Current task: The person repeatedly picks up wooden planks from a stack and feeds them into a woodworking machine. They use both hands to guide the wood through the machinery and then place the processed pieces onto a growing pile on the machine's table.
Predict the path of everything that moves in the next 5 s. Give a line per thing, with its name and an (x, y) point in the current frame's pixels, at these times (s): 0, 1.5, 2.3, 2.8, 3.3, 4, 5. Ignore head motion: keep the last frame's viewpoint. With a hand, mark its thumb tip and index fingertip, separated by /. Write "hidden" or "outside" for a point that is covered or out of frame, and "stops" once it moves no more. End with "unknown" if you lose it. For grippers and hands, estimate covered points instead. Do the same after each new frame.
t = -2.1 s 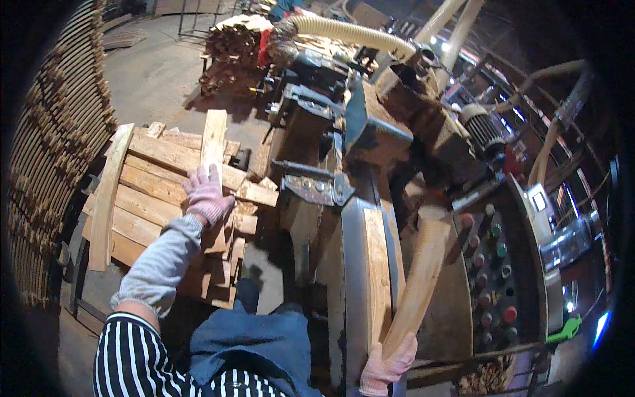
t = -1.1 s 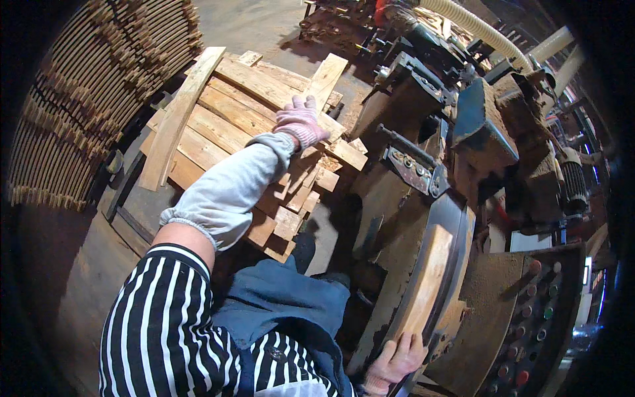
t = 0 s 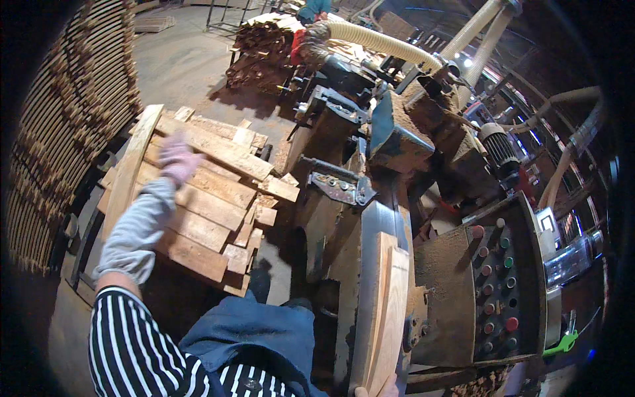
pale wooden plank: (394, 313) (429, 186) (391, 255) hidden hidden hidden hidden
pale wooden plank: (380, 298) (395, 225) hidden hidden hidden hidden hidden
pale wooden plank: (129, 169) (148, 184) (163, 237) (357, 247) (485, 270) (381, 301) (373, 235)
pale wooden plank: hidden (146, 222) (181, 219) (369, 246) (390, 302) (386, 220) hidden
reddish wooden plank: (184, 250) (184, 250) (184, 250) (184, 250) (184, 250) (156, 250) (325, 243)
pale wooden plank: (189, 223) (189, 223) (189, 223) (189, 223) (189, 223) (189, 223) (309, 253)
left hand: (196, 159)/(177, 137) (151, 203)/(128, 186) (184, 213)/(177, 200) (375, 297)/(366, 279) (184, 239)/(160, 229) (133, 232)/(133, 235) (339, 276)/(326, 265)
right hand: (359, 386)/(393, 369) (392, 254)/(421, 245) (378, 296)/(389, 280) (351, 348)/(378, 311) (381, 349)/(413, 338) (359, 379)/(385, 363) (348, 346)/(368, 312)

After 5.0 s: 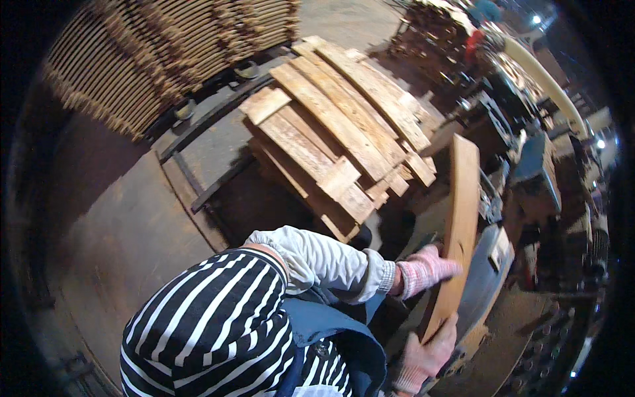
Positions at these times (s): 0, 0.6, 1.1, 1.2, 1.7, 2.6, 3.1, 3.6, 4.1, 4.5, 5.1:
reddish wooden plank: (459, 233) (544, 271) (510, 258) (483, 299) (515, 264) hidden hidden hidden hidden hidden hidden
pale wooden plank: (447, 233) (504, 265) (520, 253) hidden hidden hidden hidden hidden hidden hidden hidden
pale wooden plank: (332, 121) (333, 112) (357, 103) (360, 105) (386, 112) (487, 316) (560, 221) (460, 319) (507, 254) (516, 229) hidden
knotty wooden plank: (349, 109) (349, 109) (349, 109) (349, 109) (369, 120) (466, 308) (505, 249) hidden hidden hidden hidden
yellowish wooden plank: (375, 94) (375, 94) (375, 94) (375, 94) (375, 94) (384, 101) (380, 106) (367, 120) (381, 111) (508, 207) (518, 286)
pale wooden plank: hidden hidden hidden hidden hidden (377, 118) (370, 118) (366, 130) (380, 122) (499, 207) (488, 274)
yellowish wooden plank: hidden hidden hidden hidden hidden hidden (381, 75) (381, 75) (381, 75) (381, 75) (382, 92)
left hand: (456, 269)/(445, 255) (326, 115)/(323, 118) (348, 102)/(340, 106) (348, 102)/(339, 106) (376, 115)/(375, 117) (385, 86)/(350, 70) (366, 116)/(391, 96) (342, 132)/(370, 107) (368, 135)/(375, 108) (515, 225)/(512, 207) (352, 83)/(371, 74)
right hand: (413, 339)/(454, 318) (465, 328)/(491, 337) (446, 326)/(474, 325) (420, 356)/(447, 354) (479, 290)/(489, 282) (399, 381)/(429, 387) (498, 279)/(522, 280) (385, 384)/(413, 381) (486, 283)/(499, 276) (434, 299)/(474, 283) (451, 340)/(481, 344)

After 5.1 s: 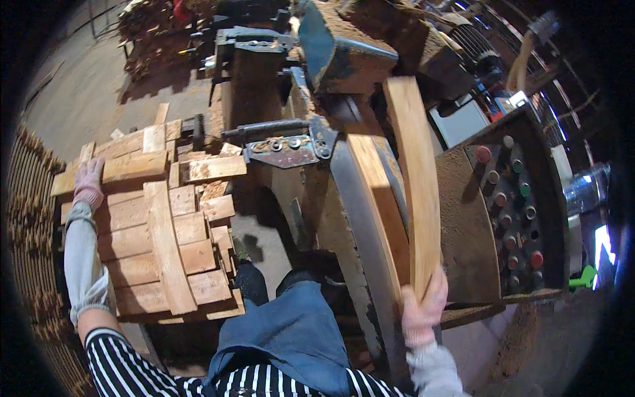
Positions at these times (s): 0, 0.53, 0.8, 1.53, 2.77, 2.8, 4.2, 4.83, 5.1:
yellowish wooden plank: (419, 179) (417, 194) (427, 281) (416, 186) hidden hidden hidden hidden hidden
yellowish wooden plank: (114, 171) (137, 181) (158, 191) (325, 249) (431, 114) (439, 119) (377, 212) hidden hidden
pale wooden plank: (119, 183) (136, 189) (150, 194) (237, 222) (377, 193) (383, 193) hidden hidden hidden
pale wooden plank: hidden hidden hidden hidden (130, 272) (135, 276) (302, 261) (427, 216) (412, 105)
pale wooden plank: (167, 246) (167, 246) (167, 246) hidden (123, 293) (114, 290) (285, 237) (387, 226) (378, 180)
left hand: (94, 193)/(97, 160) (311, 252)/(304, 213) (328, 250)/(320, 217) (299, 240)/(295, 206) (111, 266)/(125, 254) (110, 276)/(123, 263) (323, 266)/(323, 250) (141, 132)/(130, 120) (136, 149)/(123, 145)
right hand: (405, 291)/(437, 265) (395, 280)/(421, 252) (408, 348)/(425, 327) (322, 252)/(337, 200) (392, 220)/(426, 196) (389, 223)/(421, 197) (359, 347)/(385, 306) (405, 325)/(435, 309) (401, 243)/(430, 219)

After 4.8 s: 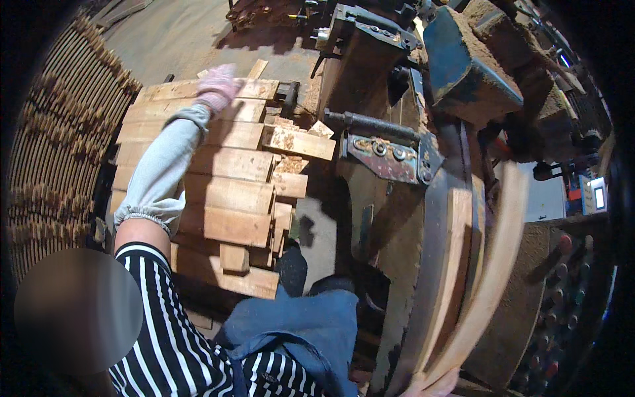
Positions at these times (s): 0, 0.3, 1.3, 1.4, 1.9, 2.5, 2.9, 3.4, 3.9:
pale wooden plank: (493, 278) (525, 164) (467, 240) (467, 234) (471, 234) hidden hidden hidden hidden
pale wooden plank: (449, 268) (460, 217) hidden hidden hidden hidden hidden hidden hidden
pale wooden plank: (203, 89) (211, 96) (187, 179) (186, 170) (428, 338) (548, 214) (474, 294) (471, 270) (478, 315)
pale wooden plank: (223, 110) (223, 110) (203, 179) (217, 163) (420, 323) (475, 248) hidden hidden hidden
reddish wooden plank: (208, 223) (208, 223) (208, 223) (208, 223) (208, 223) (180, 245) (181, 238) (196, 219) (337, 242)
pale wooden plank: (213, 192) (213, 192) (213, 192) (213, 192) (213, 192) (213, 192) (213, 192) (136, 224) (237, 157)
left hand: (241, 81)/(233, 66) (231, 95)/(218, 87) (205, 184)/(191, 162) (231, 160)/(212, 126) (446, 299)/(423, 270) (161, 248)/(159, 243) (152, 245)/(156, 235) (174, 227)/(176, 225) (343, 293)/(339, 265)
right hand: (420, 372)/(453, 369) (460, 295)/(494, 282) (448, 304)/(465, 288) (452, 285)/(471, 268) (398, 395)/(435, 376) (470, 283)/(509, 273) (420, 349)/(459, 333) (431, 314)/(451, 293) (373, 356)/(423, 334)

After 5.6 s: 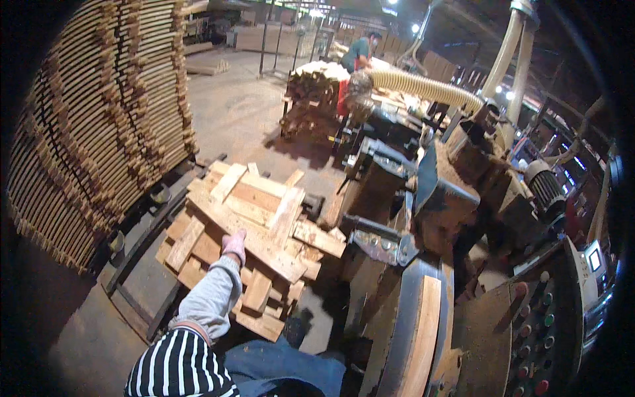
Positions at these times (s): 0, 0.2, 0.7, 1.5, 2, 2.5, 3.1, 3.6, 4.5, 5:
reddish wooden plank: (424, 337) (426, 301) (421, 286) hidden hidden hidden hidden hidden hidden hidden
pale wooden plank: (246, 235) (246, 234) (349, 276) (453, 252) (408, 356) (425, 297) hidden hidden hidden hidden
pale wooden plank: hidden (240, 242) (341, 267) (422, 293) (416, 271) hidden hidden hidden hidden hidden
pale wooden plank: (213, 198) (213, 198) (213, 198) (212, 218) (257, 257) (267, 265) (405, 333) (461, 325) (464, 281) (432, 262)
pale wooden plank: (285, 216) (285, 216) (285, 216) (285, 216) (272, 260) (278, 266) (409, 318) (421, 326) (424, 302) hidden
tan wooden plank: hidden hidden (188, 298) (188, 298) (188, 298) (188, 298) (188, 298) (206, 297) (212, 259) (219, 258)
left hand: (239, 237)/(232, 237) (242, 229)/(240, 232) (364, 309)/(361, 309) (214, 241)/(202, 228) (275, 269)/(255, 243) (280, 265)/(279, 253) (370, 347)/(362, 300) (213, 297)/(200, 298) (204, 253)/(202, 257) (211, 255)/(210, 261)
right hand: outside (405, 354)/(419, 335) (360, 379)/(393, 344) (423, 330)/(451, 317) outside (411, 342)/(422, 325) outside/(410, 391) outside (408, 358)/(444, 347) (407, 344)/(439, 328)

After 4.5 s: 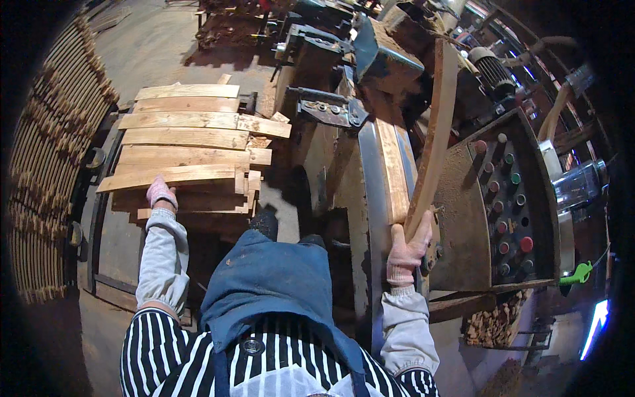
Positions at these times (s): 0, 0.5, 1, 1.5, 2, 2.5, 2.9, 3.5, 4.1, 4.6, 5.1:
pale wooden plank: (437, 139) (400, 122) (397, 194) (383, 158) hidden hidden hidden hidden hidden hidden hidden
tan wooden plank: (167, 177) (173, 173) (171, 174) (239, 166) (377, 172) (443, 183) (417, 113) (391, 187) (387, 138) hidden hidden
dark-knotted wooden plank: (181, 157) (181, 157) (179, 187) (245, 157) (370, 169) (391, 194) (389, 146) hidden hidden hidden hidden
tan wooden plank: (184, 138) (184, 138) (184, 138) (184, 138) (184, 138) (184, 138) (187, 158) (181, 143) (234, 143) (386, 215) (450, 126)
pale wooden plank: hidden hidden (183, 136) (183, 136) (183, 136) (183, 136) (183, 136) (183, 136) (229, 154) (384, 220) (391, 163)
left hand: (157, 176)/(157, 182) (165, 174)/(165, 182) (165, 171)/(162, 176) (261, 158)/(262, 157) (388, 183)/(384, 186) (222, 169)/(224, 174) (168, 154)/(168, 161) (173, 137)/(172, 148) (221, 139)/(225, 136) (345, 172)/(336, 161) (212, 95)/(202, 80)
right hand: (393, 224)/(426, 210) (387, 211)/(417, 190) (395, 274)/(402, 256) (359, 200)/(367, 169) (368, 292)/(404, 261) (403, 268)/(430, 256) (397, 177)/(424, 165) (387, 279)/(403, 262) (342, 169)/(352, 143) (380, 299)/(407, 271) (405, 200)/(433, 190)

